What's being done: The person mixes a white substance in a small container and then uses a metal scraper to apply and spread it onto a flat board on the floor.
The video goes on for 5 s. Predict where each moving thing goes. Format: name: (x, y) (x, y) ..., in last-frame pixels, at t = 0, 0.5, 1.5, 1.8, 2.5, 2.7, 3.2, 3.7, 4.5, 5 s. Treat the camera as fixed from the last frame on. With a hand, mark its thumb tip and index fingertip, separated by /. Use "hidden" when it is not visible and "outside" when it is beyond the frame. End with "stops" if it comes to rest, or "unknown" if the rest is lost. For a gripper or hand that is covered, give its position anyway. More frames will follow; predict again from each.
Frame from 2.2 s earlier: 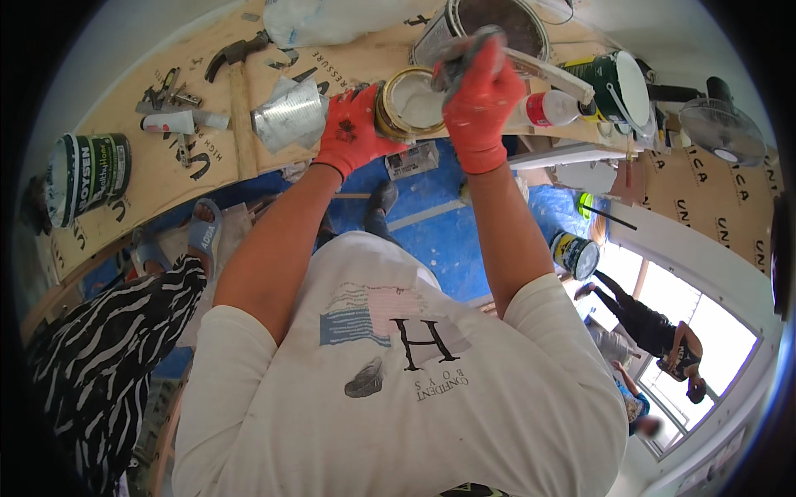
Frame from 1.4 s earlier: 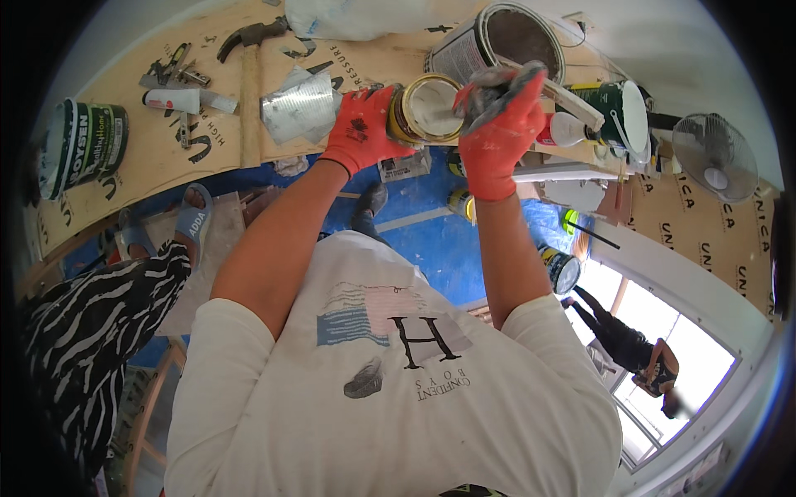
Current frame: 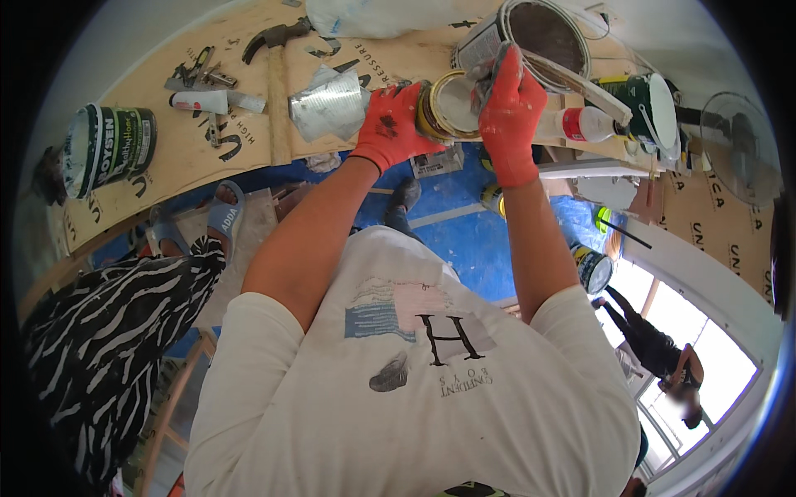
flat metal stirring stick: (476, 97) (488, 97) (480, 105) (482, 100) (498, 97) (484, 101) (486, 91) (499, 101) (471, 118) (464, 109)
right hand: (523, 47)/(491, 63) (545, 52)/(502, 62) (537, 47)/(498, 66) (543, 47)/(503, 61) (564, 52)/(513, 61) (551, 48)/(507, 64) (556, 58)/(508, 64) (558, 58)/(510, 69) (516, 65)/(506, 61) (500, 58)/(490, 65)

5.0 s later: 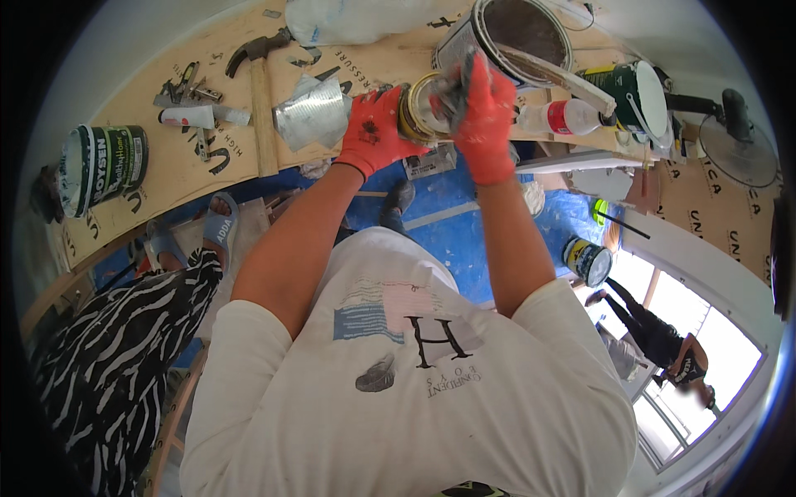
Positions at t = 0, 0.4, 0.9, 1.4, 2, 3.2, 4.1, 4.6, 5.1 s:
flat metal stirring stick: (439, 109) (462, 101) (452, 101) (457, 92) (452, 101) (435, 113) (453, 109) (468, 94) (470, 92)
right hand: (472, 55)/(463, 63) (487, 57)/(461, 69) (494, 48)/(465, 69) (486, 56)/(468, 65) (506, 57)/(472, 76) (463, 64)/(464, 56) (518, 53)/(481, 67) (498, 63)/(490, 59) (532, 63)/(487, 75)

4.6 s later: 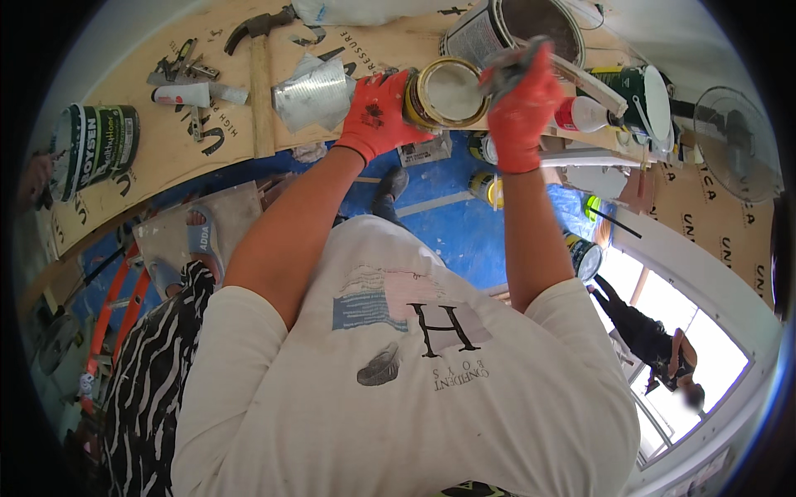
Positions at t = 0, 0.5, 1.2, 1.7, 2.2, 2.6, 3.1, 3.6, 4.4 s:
flat metal stirring stick: (480, 84) (483, 82) (525, 83) (459, 94) (486, 71) (485, 62) (485, 62) (485, 62) hidden
wide metal scraper with smeared blade: (311, 94) (311, 94) (311, 94) (311, 94) (299, 91) (328, 122) (327, 133) (452, 224) (573, 292)
wide metal scraper with plain gray blade: hidden hidden hidden hidden hidden hidden (345, 90) (324, 141) (565, 275)
left hand: (429, 134)/(413, 73) (428, 134)/(411, 72) (433, 133)/(413, 71) (431, 133)/(411, 70) (372, 122)/(336, 63) (341, 158)/(326, 108) (310, 167)/(285, 126) (301, 149)/(317, 132) (538, 293)/(557, 280)
right hand: (518, 56)/(508, 51) (553, 61)/(505, 67) (720, 122)/(670, 92) (510, 46)/(498, 47) (523, 85)/(551, 62) (400, 185)/(406, 163) (347, 157)/(350, 130) (471, 227)/(459, 201) (549, 288)/(568, 271)

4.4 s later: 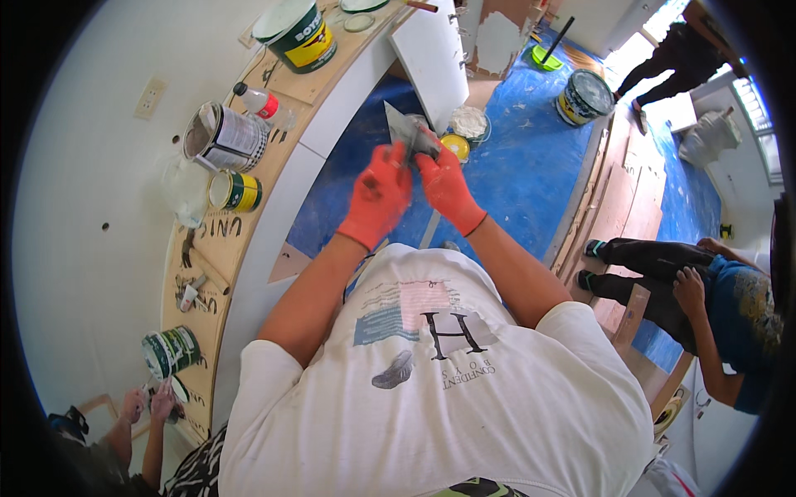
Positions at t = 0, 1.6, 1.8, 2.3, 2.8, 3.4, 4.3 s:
wide metal scraper with smeared blade: (408, 132) (308, 229) (335, 190) (380, 164) (354, 196) (298, 294) (345, 371)
wide metal scraper with plain gray blade: (398, 134) (320, 189) (316, 201) (345, 230) (325, 180) (275, 282) (316, 308)
left hand: (408, 173)/(405, 145) (329, 196)/(354, 191) (321, 198)/(345, 196) (327, 224)/(342, 219) (338, 213)/(336, 198) (300, 304)/(307, 289) (351, 373)/(356, 366)
right hand: (418, 157)/(412, 126) (350, 248)/(321, 232) (351, 226)/(326, 196) (387, 180)/(387, 160) (384, 189)/(382, 181) (307, 271)/(300, 268) (331, 296)/(318, 307)

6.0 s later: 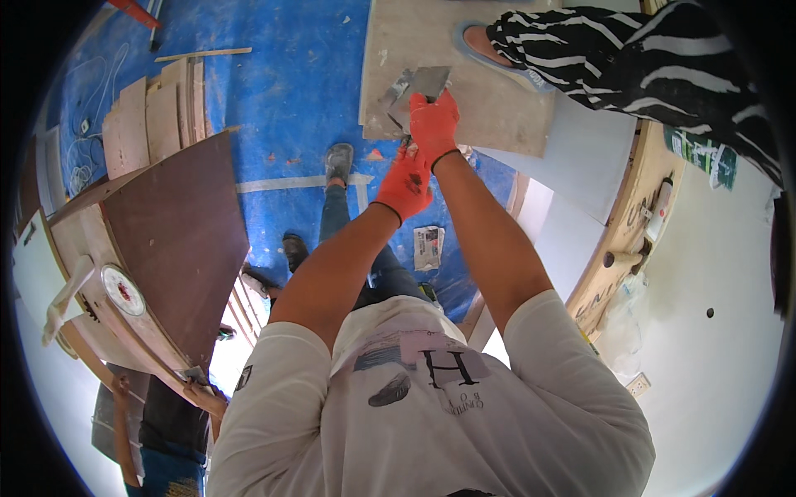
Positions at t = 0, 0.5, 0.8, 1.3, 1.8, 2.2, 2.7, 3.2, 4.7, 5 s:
wide metal scraper with smeared blade: (398, 97) (403, 98) (403, 95) (398, 102) (404, 98) (403, 104) (432, 115) (418, 113) stops
wide metal scraper with plain gray blade: (422, 94) (431, 119) (436, 113) (433, 84) (430, 106) (452, 75) (485, 175) (463, 104) (471, 116) (466, 103)
left hand: (431, 189)/(431, 155) (432, 187)/(432, 154) (429, 191)/(427, 156) (430, 192)/(432, 151) (430, 192)/(430, 158) (422, 157)/(410, 122) (441, 184)/(433, 148) (434, 188)/(437, 151) (437, 190)/(441, 155) (440, 187)/(445, 150)
right hand: (422, 113)/(427, 106) (419, 105)/(424, 97) (424, 105)/(429, 99) (432, 94)/(437, 89) (421, 98)/(425, 91) (441, 83)/(445, 78) (485, 174)/(487, 167) (463, 106)/(464, 101) (456, 104)/(457, 101) (468, 109)/(471, 102)

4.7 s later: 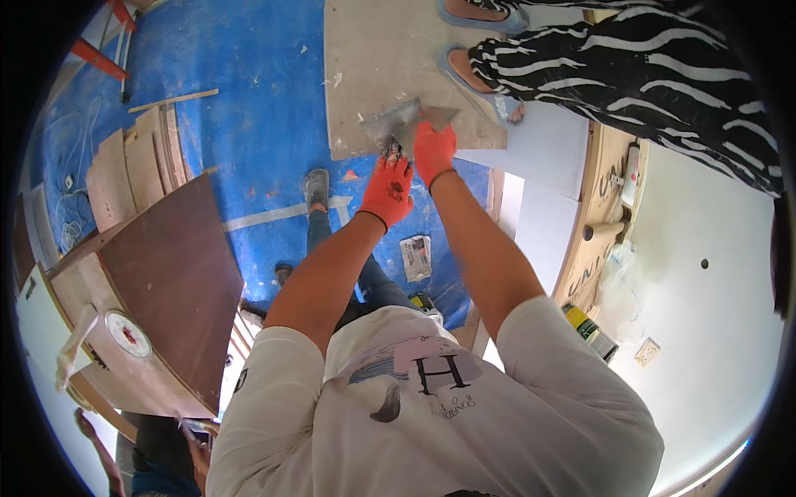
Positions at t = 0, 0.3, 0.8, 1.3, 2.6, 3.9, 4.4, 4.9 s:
wide metal scraper with smeared blade: (391, 125) (386, 127) (403, 119) (374, 125) (375, 113) (378, 123) (384, 124) (405, 125)
wide metal scraper with plain gray blade: (430, 122) (424, 111) (471, 194) (419, 140) (393, 134) (449, 195) (462, 202) (457, 197)
left hand: (410, 199)/(409, 164) (413, 195)/(412, 158) (402, 140)/(398, 119) (400, 195)/(388, 163) (408, 184)/(404, 164) (371, 156)/(358, 121) (379, 164)/(369, 116) (391, 155)/(386, 125)
right hand: (414, 114)/(415, 110) (426, 116)/(429, 108) (471, 202)/(473, 187) (417, 143)/(421, 134) (391, 124)/(391, 121) (452, 190)/(448, 183) (465, 200)/(460, 193) (464, 196)/(460, 188)

